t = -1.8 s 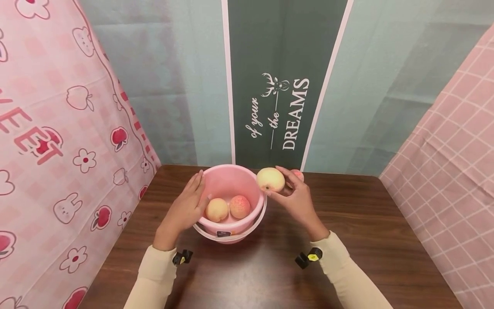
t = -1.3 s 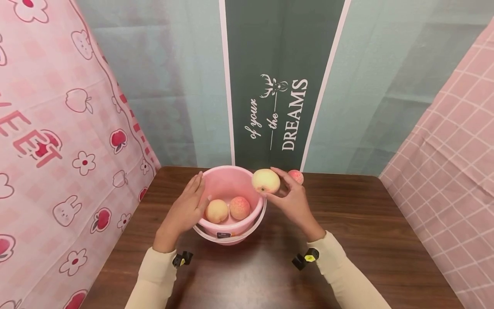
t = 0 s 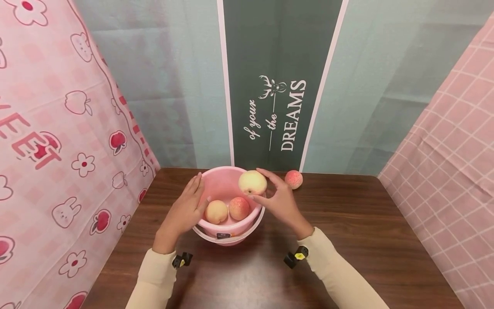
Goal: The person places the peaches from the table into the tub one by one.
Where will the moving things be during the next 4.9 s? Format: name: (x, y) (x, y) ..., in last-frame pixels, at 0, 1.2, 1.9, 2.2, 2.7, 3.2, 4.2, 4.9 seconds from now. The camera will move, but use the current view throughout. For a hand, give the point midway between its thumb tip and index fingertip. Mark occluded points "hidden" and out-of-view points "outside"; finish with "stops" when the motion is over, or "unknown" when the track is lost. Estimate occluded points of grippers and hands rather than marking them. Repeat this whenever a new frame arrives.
yellow and pink peach: (252, 184) (229, 223) stops
right hand: (258, 184) (263, 180) (267, 181) (269, 181) (271, 181) (272, 183) (270, 193) (264, 197)

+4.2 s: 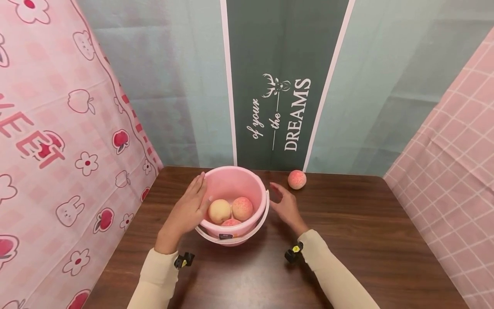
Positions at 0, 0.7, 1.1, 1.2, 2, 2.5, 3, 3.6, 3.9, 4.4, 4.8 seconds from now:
yellow and pink peach: hidden hidden hidden hidden hidden hidden (270, 192) (273, 185) (274, 181) (275, 177) (273, 175)
right hand: (273, 193) (267, 197) (265, 197) (264, 197) (265, 199) (266, 199) (274, 195) (279, 185) (280, 181) (282, 177) (280, 174)

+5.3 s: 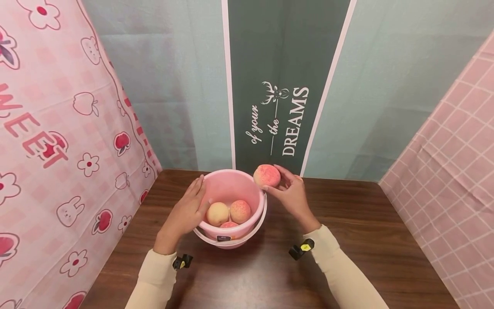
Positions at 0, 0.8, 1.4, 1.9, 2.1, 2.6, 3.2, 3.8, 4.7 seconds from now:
yellow and pink peach: (267, 177) (251, 183) (247, 184) (217, 214) stops
right hand: (274, 177) (259, 183) (254, 185) (253, 186) (254, 185) (259, 177) (263, 174) (260, 178) (256, 182)

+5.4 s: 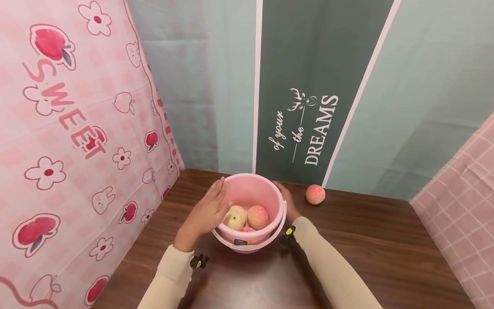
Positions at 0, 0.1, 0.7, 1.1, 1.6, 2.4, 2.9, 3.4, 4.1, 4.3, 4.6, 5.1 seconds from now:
pale yellow peach: hidden hidden hidden hidden (277, 187) (281, 183) (286, 181) (289, 179) (282, 179) (278, 181) (273, 183) (268, 186)
right hand: (276, 187) (275, 187) (274, 188) (276, 191) (283, 188) (287, 183) (291, 181) (294, 178) (288, 179) (284, 181) (278, 184) (272, 187)

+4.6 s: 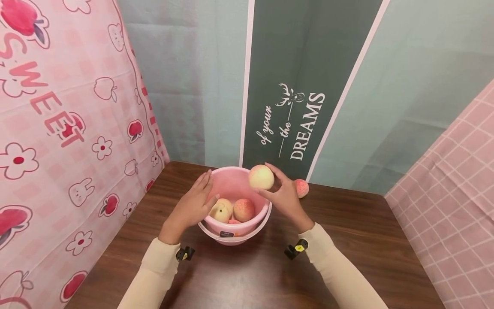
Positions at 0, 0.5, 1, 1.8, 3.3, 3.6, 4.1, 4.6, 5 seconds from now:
pale yellow peach: (261, 178) (256, 180) (254, 180) (249, 212) stops
right hand: (266, 178) (260, 181) (259, 181) (276, 174) (313, 173) (315, 176) (316, 179) (315, 181) (313, 182)

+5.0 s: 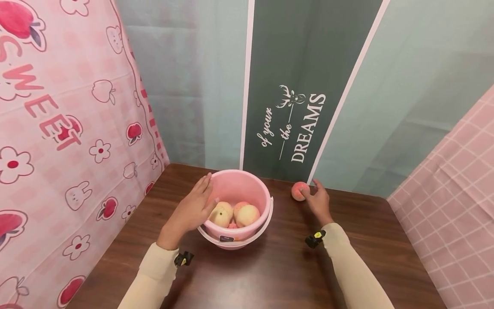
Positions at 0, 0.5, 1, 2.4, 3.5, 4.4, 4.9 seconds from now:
reddish pink peach: (300, 191) (301, 191) (301, 192) (305, 190) (304, 183) (295, 176) (288, 174)
right hand: (315, 185) (314, 186) (311, 189) (313, 188) (312, 181) (303, 173) (295, 173)

